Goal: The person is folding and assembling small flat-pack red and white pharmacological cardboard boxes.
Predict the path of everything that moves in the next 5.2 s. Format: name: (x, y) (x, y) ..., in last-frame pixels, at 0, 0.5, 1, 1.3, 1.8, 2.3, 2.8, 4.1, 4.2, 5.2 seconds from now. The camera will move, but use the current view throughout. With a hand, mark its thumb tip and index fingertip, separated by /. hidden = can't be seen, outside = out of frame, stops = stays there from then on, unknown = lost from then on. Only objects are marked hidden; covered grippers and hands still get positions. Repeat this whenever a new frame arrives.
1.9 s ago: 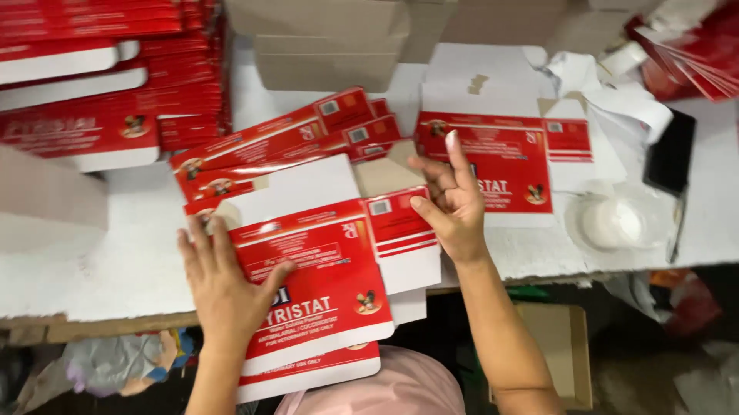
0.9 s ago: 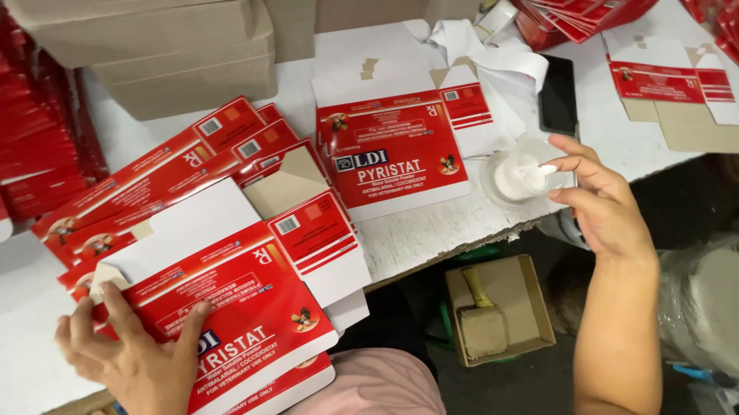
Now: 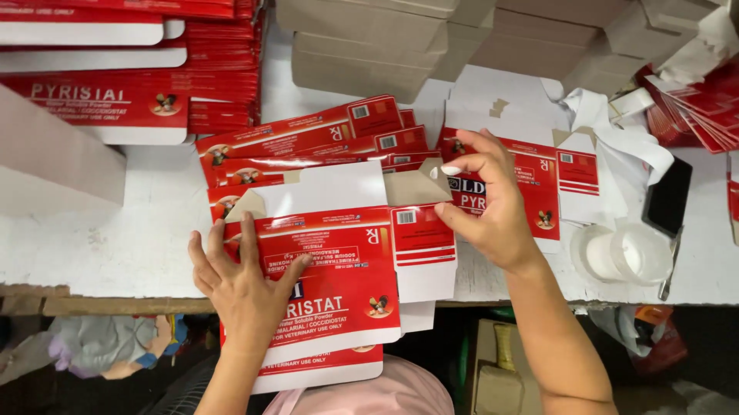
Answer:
red and white Pyristat carton: (329, 263) (323, 270) (325, 264) (325, 268) (327, 288) (348, 306) (347, 308) (329, 315) (334, 316) (328, 278)
left hand: (308, 261)/(245, 220) (296, 263)/(238, 221) (307, 259)/(237, 221) (307, 263)/(237, 224) (241, 276)/(233, 232) (274, 252)/(266, 219) (281, 254)/(283, 244) (308, 288)/(206, 237) (308, 298)/(223, 245) (320, 261)/(296, 214)
right hand: (435, 209)/(445, 175) (279, 239)/(247, 211) (420, 208)/(444, 164) (420, 212)/(443, 183) (437, 208)/(489, 161) (443, 215)/(519, 155) (427, 225)/(461, 177) (460, 227)/(477, 182) (448, 237)/(458, 183) (459, 166)/(511, 134)

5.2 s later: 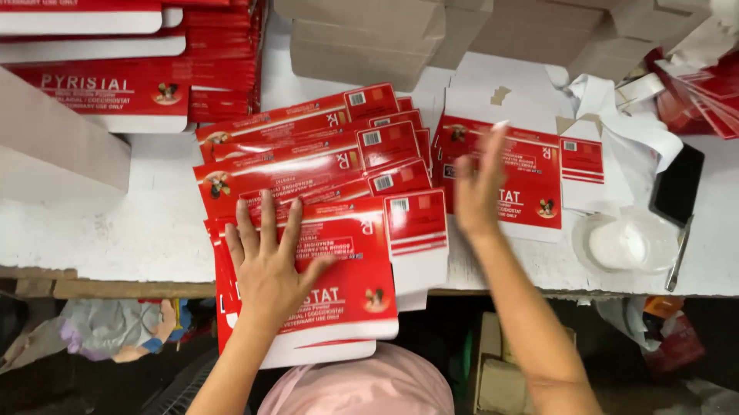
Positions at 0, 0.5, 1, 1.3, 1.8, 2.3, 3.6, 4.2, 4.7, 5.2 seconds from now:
red and white Pyristat carton: (329, 265) (322, 265) (313, 278) hidden hidden hidden hidden hidden hidden hidden
red and white Pyristat carton: (510, 167) (506, 165) (489, 106) (293, 254) (351, 296) (315, 255) (283, 261) (311, 277) (314, 260) (312, 259)
left hand: (322, 249)/(298, 201) (339, 256)/(343, 227) (323, 258)/(322, 221) (164, 255)/(221, 221) (248, 235)/(257, 236) (273, 244)/(224, 206) (304, 249)/(229, 212) (276, 244)/(266, 198) (244, 222)/(246, 210) (318, 243)/(258, 193)
right hand: (461, 154)/(514, 122) (549, 150)/(642, 114) (567, 136)/outside (418, 201)/(469, 145) (445, 200)/(462, 152) (419, 209)/(457, 142) (317, 229)/(295, 192) (456, 185)/(511, 119) (376, 179)/(387, 142) (375, 235)/(360, 213)

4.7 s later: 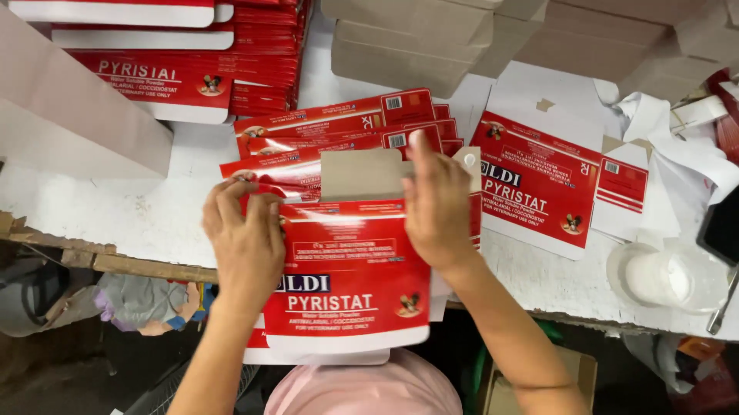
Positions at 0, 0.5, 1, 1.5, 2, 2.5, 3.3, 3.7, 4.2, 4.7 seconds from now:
red and white Pyristat carton: (352, 263) (348, 265) (360, 290) (344, 266) (344, 270) (330, 282) hidden hidden hidden hidden
red and white Pyristat carton: (543, 179) (543, 179) (543, 179) (543, 179) (530, 173) (454, 119) (320, 300) (333, 295) (345, 267) (338, 266)
left hand: (280, 216)/(282, 204) (347, 243)/(293, 189) (348, 260)/(284, 203) (343, 251)/(281, 191) (359, 259)/(365, 235) (350, 252)/(353, 224) (212, 227)/(243, 218) (236, 252)/(242, 239) (325, 257)/(268, 213) (325, 254)/(259, 216)
right hand: (411, 185)/(427, 148) (406, 241)/(394, 218) (493, 216)/(500, 163) (475, 177)/(545, 136) (611, 168)/(714, 139) (621, 216)/(738, 174) (481, 202)/(503, 161) (479, 220)/(464, 202) (450, 220)/(479, 168) (403, 227)/(410, 175)

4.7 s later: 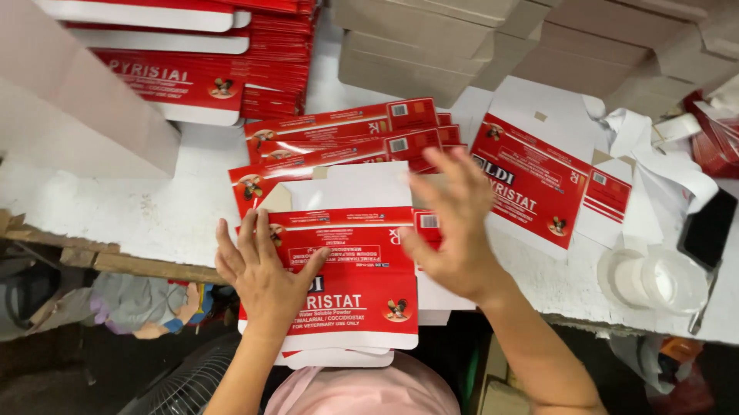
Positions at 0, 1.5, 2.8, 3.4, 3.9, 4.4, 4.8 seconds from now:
red and white Pyristat carton: (341, 263) (392, 293) (364, 295) (346, 281) (356, 259) (336, 267) hidden
red and white Pyristat carton: (537, 175) (537, 175) (537, 175) (537, 175) (538, 174) (607, 143) (328, 268)
left hand: (327, 251)/(262, 212) (321, 251)/(323, 212) (344, 264)/(264, 206) (344, 262)/(278, 202) (352, 241)/(321, 200) (354, 252)/(349, 221) (249, 246)/(263, 221)
right hand: (406, 226)/(416, 175) (503, 214)/(555, 167) (498, 219)/(528, 181) (440, 204)/(491, 165) (580, 184)/(688, 173) outside (457, 222)/(507, 164)

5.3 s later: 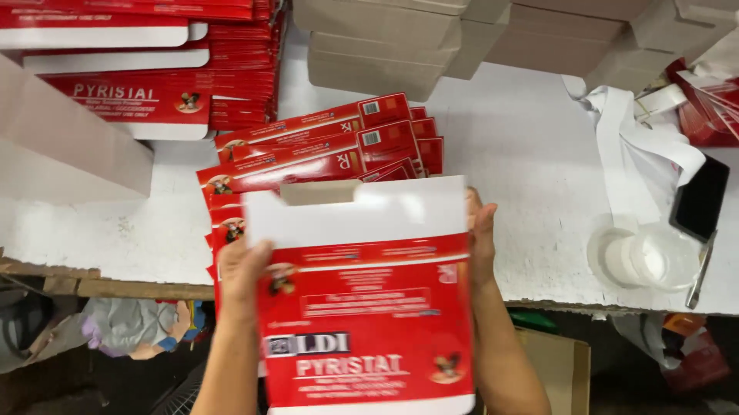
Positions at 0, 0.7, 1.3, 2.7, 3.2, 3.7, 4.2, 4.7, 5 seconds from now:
red and white Pyristat carton: (364, 300) (337, 255) (330, 258) (331, 259) (329, 262) (354, 289) (323, 279) (324, 273) (323, 285)
left hand: (262, 247)/(264, 241) (304, 260)/(245, 209) (292, 260)/(253, 215) (307, 251)/(254, 213) (309, 251)/(246, 220) (270, 261)/(266, 217) (247, 234)/(236, 218) (320, 251)/(251, 198) (319, 264)/(216, 214)
right hand: (486, 212)/(453, 195) (615, 247)/(688, 217) (636, 278)/(677, 262) (308, 254)/(292, 201) (360, 223)/(360, 178) (469, 194)/(531, 128) (363, 185)/(356, 146) (368, 250)/(352, 233) (469, 200)/(498, 157)

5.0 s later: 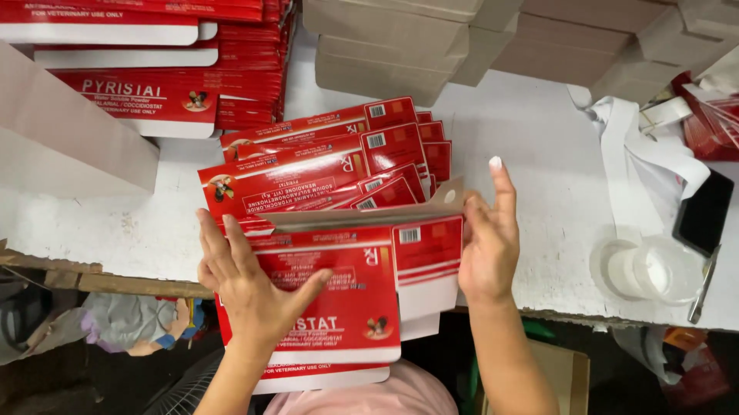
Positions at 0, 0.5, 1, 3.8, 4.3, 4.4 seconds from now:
left hand: (324, 267)/(223, 215) (305, 246)/(243, 209) (320, 252)/(247, 201) (321, 253)/(243, 200) (316, 253)/(242, 198) (313, 255)/(240, 200)
right hand: (476, 204)/(506, 162) (403, 201)/(429, 162) (674, 342)/(721, 364) (516, 318)/(556, 313) (525, 343)/(550, 324) (557, 360)/(592, 349)

